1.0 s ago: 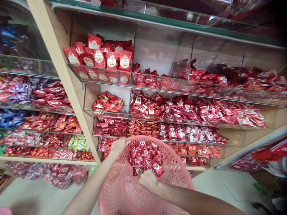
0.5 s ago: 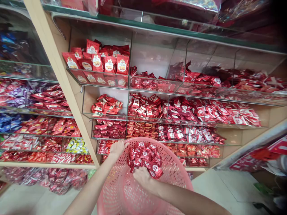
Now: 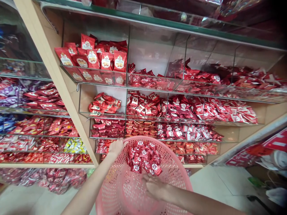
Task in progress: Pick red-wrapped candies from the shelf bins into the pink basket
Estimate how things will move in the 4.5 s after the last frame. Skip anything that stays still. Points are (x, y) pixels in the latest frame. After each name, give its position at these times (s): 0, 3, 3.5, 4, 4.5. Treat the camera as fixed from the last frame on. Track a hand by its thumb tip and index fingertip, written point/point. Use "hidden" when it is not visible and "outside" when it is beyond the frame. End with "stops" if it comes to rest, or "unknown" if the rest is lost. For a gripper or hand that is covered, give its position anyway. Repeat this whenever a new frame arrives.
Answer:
dark red candy with round logo: hidden (145, 130) (152, 158) (152, 158) hidden
right hand: (148, 194)/(141, 184) (150, 129)/(150, 132) (153, 153)/(158, 157) (156, 163)/(158, 165) (156, 175)/(160, 176)

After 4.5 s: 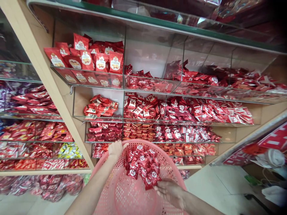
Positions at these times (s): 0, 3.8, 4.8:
right hand: (155, 181)/(159, 181) (154, 163)/(153, 164) (156, 170)/(158, 168)

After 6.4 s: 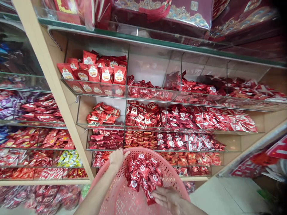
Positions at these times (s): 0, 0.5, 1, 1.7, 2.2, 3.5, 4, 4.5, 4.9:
pink plastic basket: (140, 195) (140, 189) (140, 189) (140, 196) (139, 201) hidden (141, 194) stops
red candy with white label: hidden hidden hidden (138, 121) (132, 154) (119, 191) stops
right hand: (156, 184)/(156, 187) (150, 157)/(153, 163) (130, 127)/(130, 125) (145, 121)/(146, 121) (136, 150)/(138, 152) (130, 146)/(127, 147) (126, 123)/(133, 119) (129, 124)/(134, 125) (133, 125)/(135, 122)

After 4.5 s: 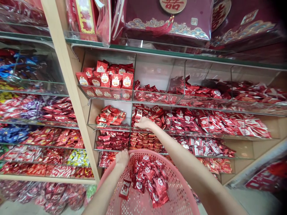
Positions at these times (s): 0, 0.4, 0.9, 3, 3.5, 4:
pink plastic basket: (146, 196) (147, 197) (144, 199) (145, 202) (145, 202) (146, 196)
red candy with white label: (137, 124) (141, 123) (139, 161) (136, 161) (127, 179) (123, 184)
right hand: (135, 126)/(139, 127) (139, 126)/(141, 124) (138, 164)/(139, 160) (142, 160)/(143, 164) (132, 170)/(131, 173) (130, 170)/(128, 170)

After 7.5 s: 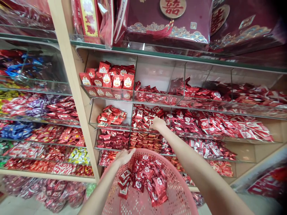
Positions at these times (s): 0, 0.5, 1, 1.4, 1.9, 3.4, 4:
red candy with white label: hidden (158, 122) (140, 158) (136, 159) (138, 156) (127, 172) (125, 174)
right hand: (149, 128)/(155, 119) (155, 121)/(158, 120) (142, 157)/(142, 157) (139, 159)/(139, 162) (140, 160)/(142, 163) (130, 169)/(130, 170) (150, 123)/(154, 119)

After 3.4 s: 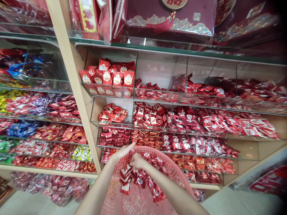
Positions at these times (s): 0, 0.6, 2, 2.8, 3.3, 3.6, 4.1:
red candy with white label: hidden (152, 119) (127, 168) (123, 168) stops
right hand: (132, 165)/(132, 167) (151, 120)/(155, 116) (128, 165)/(132, 163) (126, 165)/(128, 166) (149, 135)/(147, 136) (168, 124)/(164, 125) (165, 124)/(163, 124)

